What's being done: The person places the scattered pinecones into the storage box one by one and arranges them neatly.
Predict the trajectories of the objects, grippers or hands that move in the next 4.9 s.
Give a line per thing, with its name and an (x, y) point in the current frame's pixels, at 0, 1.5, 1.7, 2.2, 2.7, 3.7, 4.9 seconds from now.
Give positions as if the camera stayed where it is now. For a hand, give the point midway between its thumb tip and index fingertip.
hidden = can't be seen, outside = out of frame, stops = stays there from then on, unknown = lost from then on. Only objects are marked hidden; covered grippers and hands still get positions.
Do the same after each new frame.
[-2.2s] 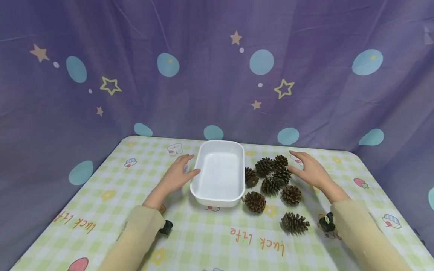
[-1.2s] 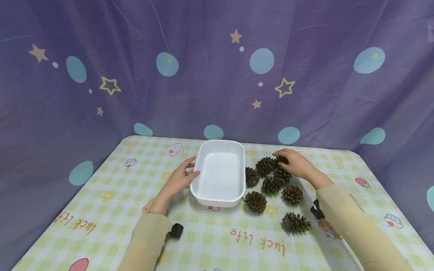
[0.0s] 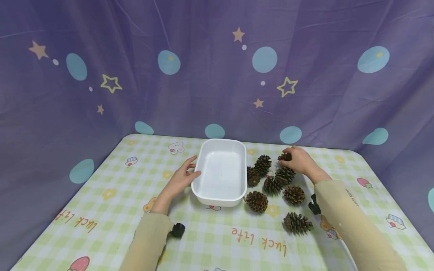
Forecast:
small brown pinecone: (285, 158) (285, 152) (282, 151) (272, 145) (262, 142) (238, 141) (221, 151)
right hand: (276, 156) (276, 151) (272, 150) (262, 145) (253, 141) (229, 139) (212, 150)

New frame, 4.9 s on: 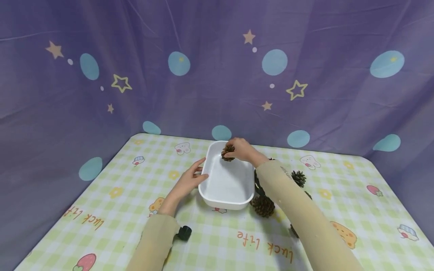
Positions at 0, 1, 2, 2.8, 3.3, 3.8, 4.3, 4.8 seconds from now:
right hand: (220, 152) (217, 151) (220, 151) (234, 152) (247, 153) (256, 156) (263, 158) (264, 161)

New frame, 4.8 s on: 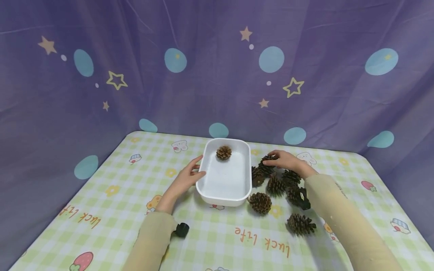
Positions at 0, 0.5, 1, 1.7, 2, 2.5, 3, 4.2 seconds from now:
dark brown pinecone: (267, 164) (268, 164) (269, 163) (268, 156) (266, 152) (260, 145) (249, 143) (239, 152)
right hand: (261, 158) (262, 159) (261, 157) (260, 152) (257, 148) (252, 141) (239, 140) (230, 151)

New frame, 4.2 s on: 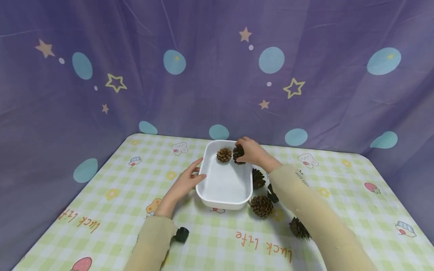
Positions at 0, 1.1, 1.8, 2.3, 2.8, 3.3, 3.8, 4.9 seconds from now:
right hand: (231, 152) (229, 152) (230, 152) (234, 154) (248, 154) (270, 157) (281, 163) (286, 169)

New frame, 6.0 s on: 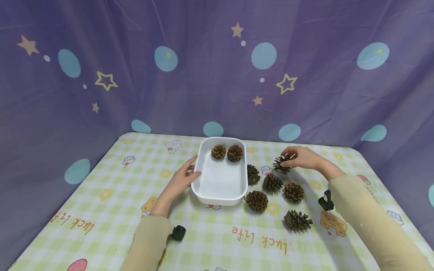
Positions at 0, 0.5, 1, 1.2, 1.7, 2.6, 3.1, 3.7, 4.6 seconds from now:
spiky open pinecone: (283, 163) (275, 159) (268, 156) (264, 157) (255, 156) (233, 159) (225, 162) (220, 161) (217, 158)
right hand: (275, 159) (269, 155) (261, 153) (256, 154) (247, 154) (225, 155) (217, 160) (212, 160) (210, 159)

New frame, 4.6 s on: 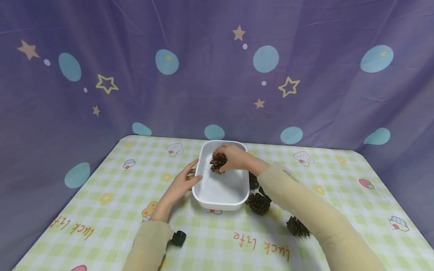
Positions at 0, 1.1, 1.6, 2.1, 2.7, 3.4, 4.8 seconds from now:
right hand: (211, 163) (207, 164) (210, 160) (218, 161) (242, 161) (264, 177) (267, 183)

